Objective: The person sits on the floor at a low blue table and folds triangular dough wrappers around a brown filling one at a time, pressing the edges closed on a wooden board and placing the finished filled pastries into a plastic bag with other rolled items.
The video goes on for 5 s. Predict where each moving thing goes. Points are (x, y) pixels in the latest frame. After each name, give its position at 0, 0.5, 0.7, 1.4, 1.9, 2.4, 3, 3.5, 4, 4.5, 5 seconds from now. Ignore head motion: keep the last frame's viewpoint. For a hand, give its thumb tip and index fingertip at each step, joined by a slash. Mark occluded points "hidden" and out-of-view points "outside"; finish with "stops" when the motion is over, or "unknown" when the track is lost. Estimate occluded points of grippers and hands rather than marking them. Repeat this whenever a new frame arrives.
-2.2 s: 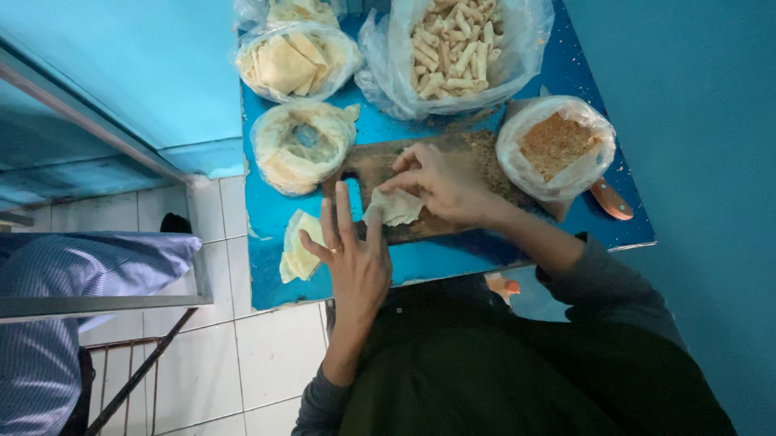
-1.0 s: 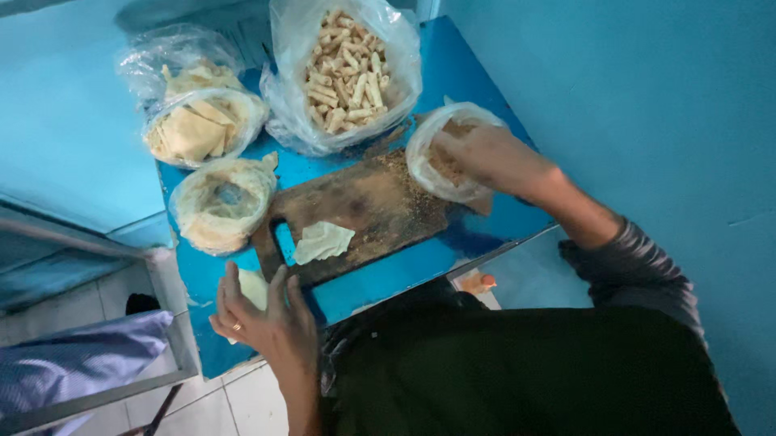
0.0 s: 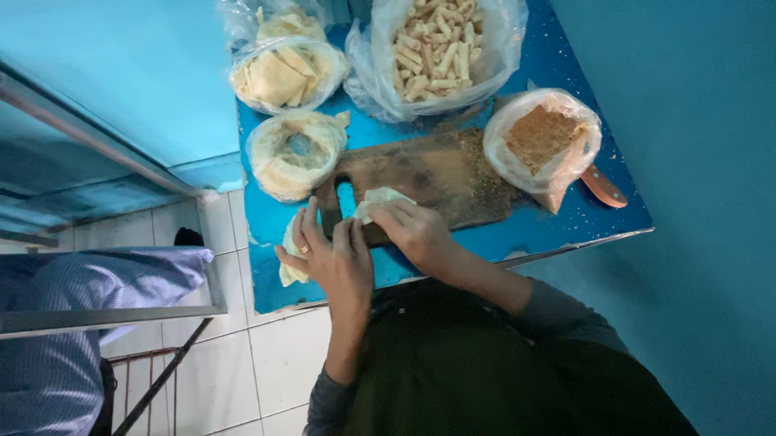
left hand: (357, 223)/(348, 222) (365, 223)/(361, 218) (356, 228)/(358, 207) (355, 224)/(347, 206) (362, 224)/(355, 200) (370, 219)/(364, 190) (375, 216)/(368, 210) (380, 215)/(373, 213) (366, 234)/(376, 215) (375, 212)/(373, 204) (372, 209)/(365, 200)
right hand: (384, 229)/(371, 211) (482, 173)/(479, 158) (542, 149)/(539, 127) (427, 190)/(430, 182) (393, 210)/(385, 193) (408, 208)/(407, 187) (408, 209)/(409, 184) (406, 206)/(408, 179) (408, 223)/(390, 198) (388, 201)/(390, 185) (391, 210)/(387, 194)

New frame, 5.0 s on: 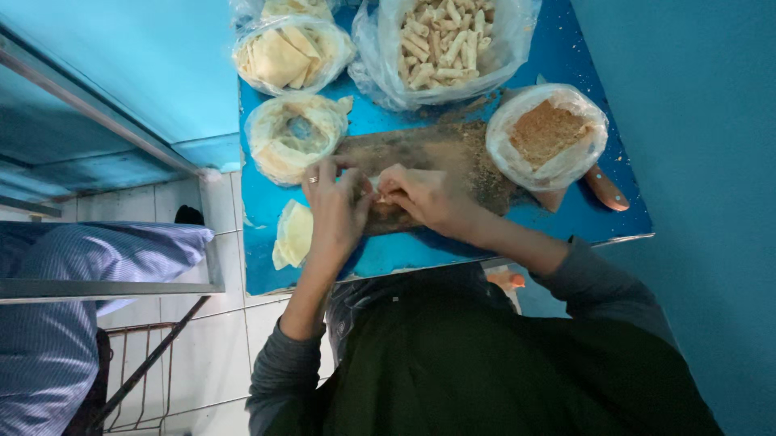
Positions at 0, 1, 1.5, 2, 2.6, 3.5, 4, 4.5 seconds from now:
crumpled pale dough wrapper: (375, 189) (370, 187) (368, 190) (367, 187) (370, 188) (373, 185) (371, 184) (405, 169)
left hand: (371, 198)/(365, 188) (368, 202)/(365, 195) (363, 193)/(361, 184) (370, 194)/(362, 185) (369, 205)/(367, 197) (359, 191)/(359, 171) (349, 198)/(347, 176) (363, 208)/(362, 189)
right hand: (390, 200)/(387, 183) (376, 186)/(385, 165) (379, 201)/(377, 189) (382, 204)/(376, 186) (385, 204)/(384, 188) (381, 182)/(375, 165) (388, 187)/(382, 172) (424, 172)/(423, 155)

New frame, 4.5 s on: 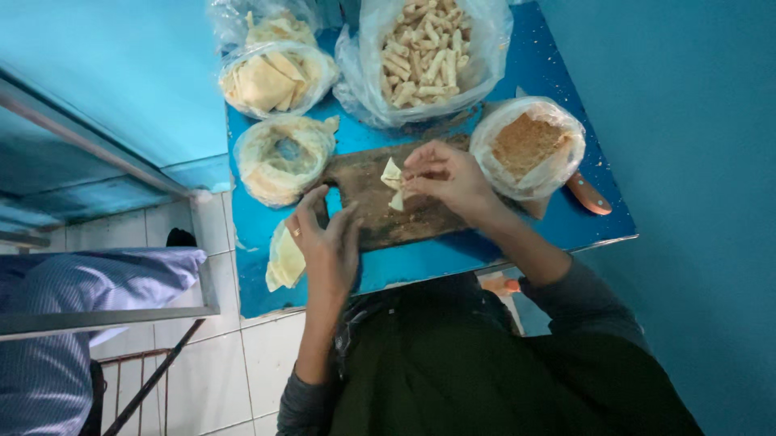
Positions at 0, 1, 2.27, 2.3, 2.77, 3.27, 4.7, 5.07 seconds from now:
crumpled pale dough wrapper: (394, 183) (413, 193) (419, 184) (420, 184) (420, 188) (419, 188) hidden hidden
small stack of dough wrappers: (285, 258) (285, 258) (285, 258) (285, 258) (285, 258) (285, 258) (285, 258) (306, 254)
left hand: (354, 224)/(352, 205) (385, 225)/(371, 208) (409, 195)/(409, 184) (409, 195)/(409, 184) (400, 199)/(397, 186) (398, 193)/(394, 182) (290, 260)/(271, 256) (307, 256)/(298, 256)
right hand: (413, 185)/(411, 169) (424, 185)/(417, 165) (425, 192)/(422, 159) (424, 190)/(420, 158) (439, 182)/(440, 170) (436, 182)/(432, 166) (286, 34)/(274, 29) (358, 192)/(332, 165)

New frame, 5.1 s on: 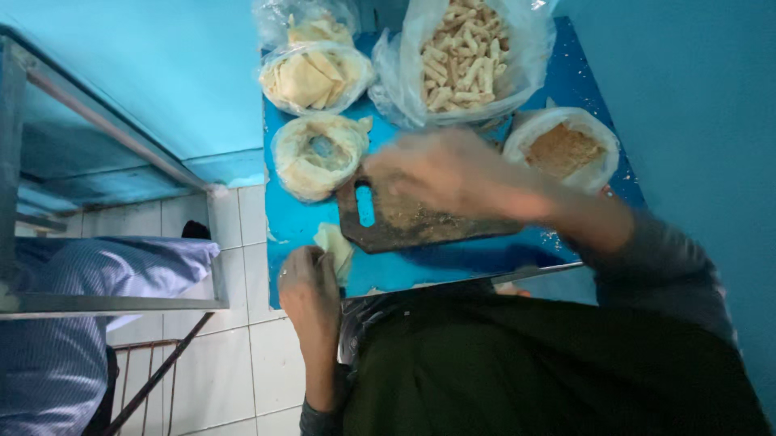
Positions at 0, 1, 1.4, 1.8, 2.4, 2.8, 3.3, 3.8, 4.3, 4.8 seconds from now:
small stack of dough wrappers: (335, 249) (434, 195) (485, 162) (460, 193) (463, 183) (412, 224) (408, 232) (364, 243) (407, 226) (425, 247)
left hand: (329, 253)/(320, 252) (337, 257)/(326, 243) (309, 266)/(300, 255) (337, 262)/(329, 253) (361, 253)/(348, 233) (375, 233)/(395, 224) (376, 239)/(394, 228) (324, 257)/(345, 241) (367, 252)/(391, 237) (404, 255)/(399, 239)
right hand: (389, 191)/(366, 163) (425, 214)/(423, 183) (483, 179)/(484, 149) (455, 197)/(454, 169) (465, 194)/(461, 168) (425, 217)/(431, 177) (444, 207)/(440, 185) (414, 225)/(404, 197) (419, 232)/(422, 216) (425, 238)/(413, 219)

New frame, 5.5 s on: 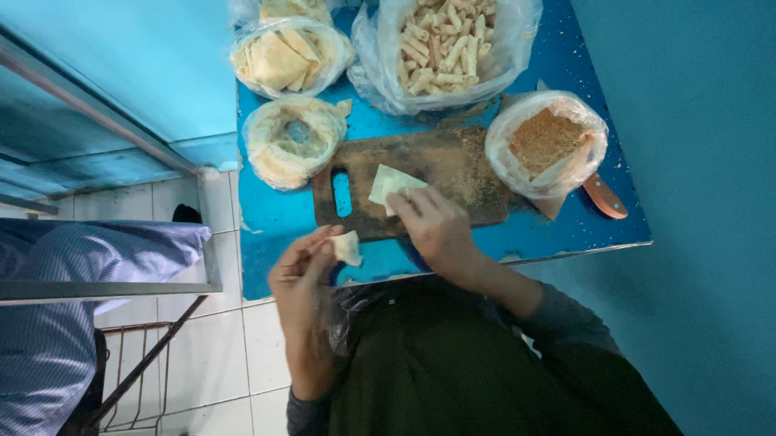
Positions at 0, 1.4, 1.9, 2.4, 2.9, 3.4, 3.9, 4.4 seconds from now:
left hand: (327, 247)/(325, 231) (269, 158)/(254, 126) (320, 352)/(320, 318) (305, 328)/(306, 308) (304, 296)/(251, 275) (231, 275)/(206, 260) (410, 239)/(386, 207) (417, 237)/(384, 206)
right hand: (406, 219)/(393, 199) (465, 223)/(440, 211) (331, 145)/(326, 137) (332, 148)/(333, 150) (331, 138)/(323, 140) (544, 216)/(543, 193) (421, 197)/(396, 184) (414, 204)/(386, 177)

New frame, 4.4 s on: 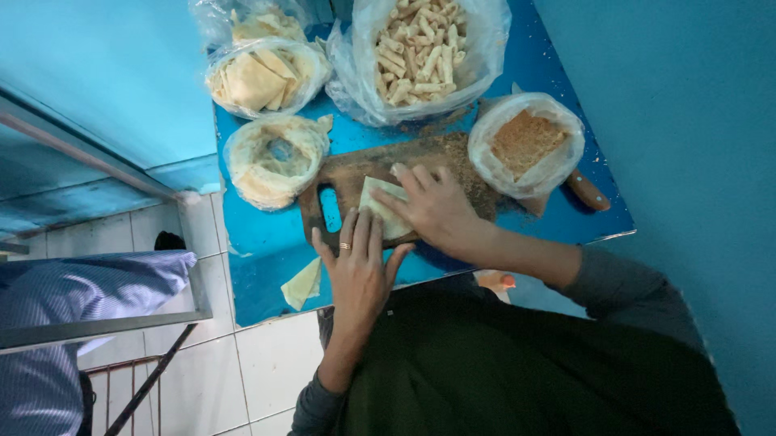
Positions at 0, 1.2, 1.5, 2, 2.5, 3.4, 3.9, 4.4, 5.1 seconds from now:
left hand: (409, 246)/(374, 217) (361, 249)/(350, 241) (363, 246)/(353, 238) (369, 241)/(361, 235) (372, 239)/(368, 238) (368, 239)/(364, 226) (368, 237)/(366, 228) (370, 236)/(366, 226) (385, 225)/(380, 216)
right hand: (402, 213)/(373, 188) (543, 163)/(532, 109) (537, 170)/(530, 114) (429, 200)/(428, 183) (422, 215)/(411, 188) (473, 180)/(478, 162) (502, 152)/(510, 130) (397, 231)/(387, 208) (416, 219)/(417, 187)

